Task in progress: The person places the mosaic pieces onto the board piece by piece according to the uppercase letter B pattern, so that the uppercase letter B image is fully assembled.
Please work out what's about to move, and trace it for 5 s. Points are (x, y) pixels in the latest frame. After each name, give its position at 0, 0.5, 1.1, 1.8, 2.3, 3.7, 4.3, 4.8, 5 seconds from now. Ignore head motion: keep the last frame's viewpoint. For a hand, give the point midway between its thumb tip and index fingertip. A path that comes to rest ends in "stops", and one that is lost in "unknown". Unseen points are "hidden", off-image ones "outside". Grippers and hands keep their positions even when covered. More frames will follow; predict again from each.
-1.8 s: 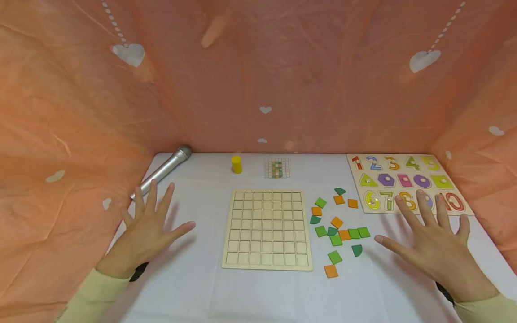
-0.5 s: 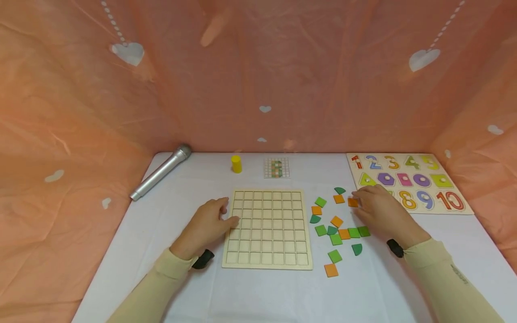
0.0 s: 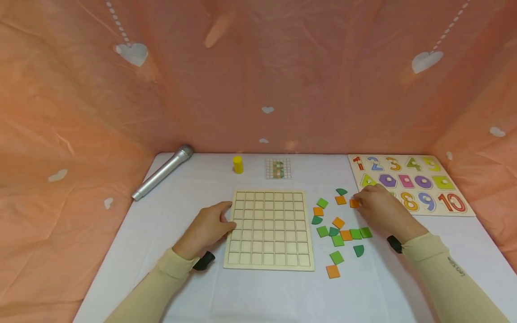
orange square tile: (354, 204) (350, 203) (285, 198) (259, 205) stops
right hand: (352, 206) (347, 205) (284, 201) (256, 206) (255, 206) (349, 223) (364, 236) (366, 237) (360, 230)

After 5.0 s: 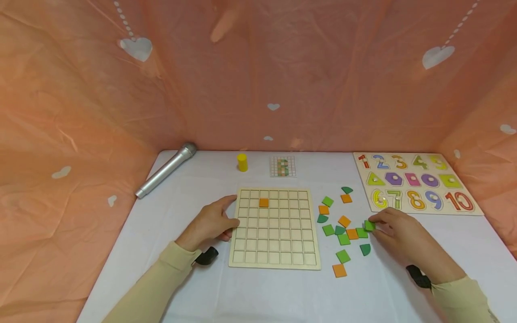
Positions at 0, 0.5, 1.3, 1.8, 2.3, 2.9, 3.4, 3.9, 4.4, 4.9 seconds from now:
light green square tile: (369, 225) (319, 204) (276, 202) stops
right hand: (366, 229) (316, 206) (274, 203) (272, 204) (272, 203) (277, 199) (336, 188) (343, 190) (343, 191) (338, 191)

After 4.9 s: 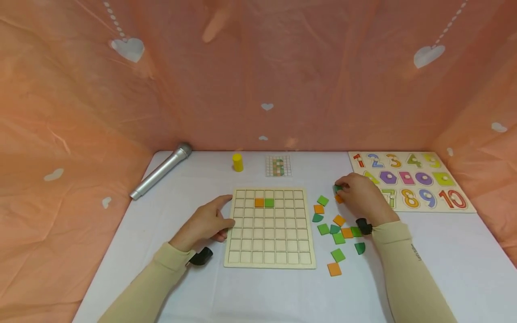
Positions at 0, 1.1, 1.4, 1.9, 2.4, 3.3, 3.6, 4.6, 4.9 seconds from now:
dark green quarter-circle tile: (337, 188) (282, 201) (280, 201) stops
orange square tile: (339, 198) (339, 198) (339, 198) (339, 198) (339, 198) (340, 197) (341, 196) (304, 197) (286, 205)
right hand: (333, 190) (277, 204) (276, 204) (274, 204) (275, 204) (337, 198) (338, 199) (304, 200) (286, 207)

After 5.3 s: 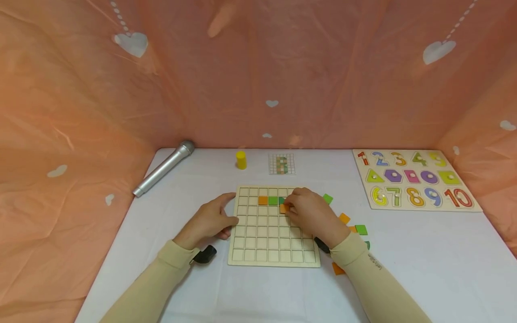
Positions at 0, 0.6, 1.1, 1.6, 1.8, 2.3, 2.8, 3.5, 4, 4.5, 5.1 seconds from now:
dark green quarter-circle tile: (339, 228) (339, 228) (339, 228) (339, 228) (339, 228) (339, 228) (339, 226) (341, 224) (330, 218) (292, 216) (285, 219)
right hand: (282, 210) (281, 212) (281, 212) (295, 204) (311, 203) (335, 216) (334, 229) (337, 228) (326, 222) (289, 218) (280, 222)

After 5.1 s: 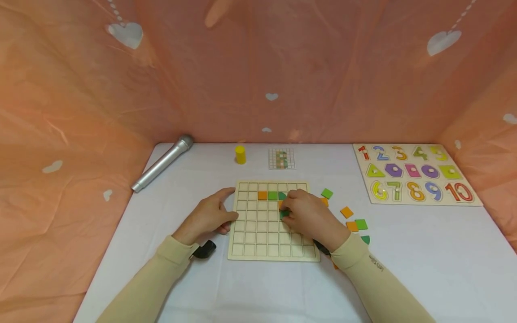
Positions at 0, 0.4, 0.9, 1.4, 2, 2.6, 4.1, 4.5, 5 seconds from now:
light green square tile: (361, 224) (361, 224) (361, 224) (361, 224) (361, 224) hidden (327, 208) (293, 206) (274, 212)
right hand: (280, 216) (279, 217) (282, 215) (282, 216) (292, 211) (345, 220) (325, 211) (291, 209) (270, 216)

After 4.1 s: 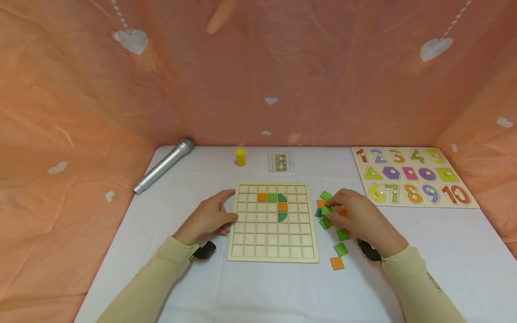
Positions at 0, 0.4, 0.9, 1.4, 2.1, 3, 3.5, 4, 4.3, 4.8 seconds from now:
light green square tile: (326, 210) (291, 208) (273, 214) stops
right hand: (323, 213) (290, 211) (270, 217) (269, 219) (270, 220) (291, 205) (322, 195) (325, 195) (325, 196) (320, 195)

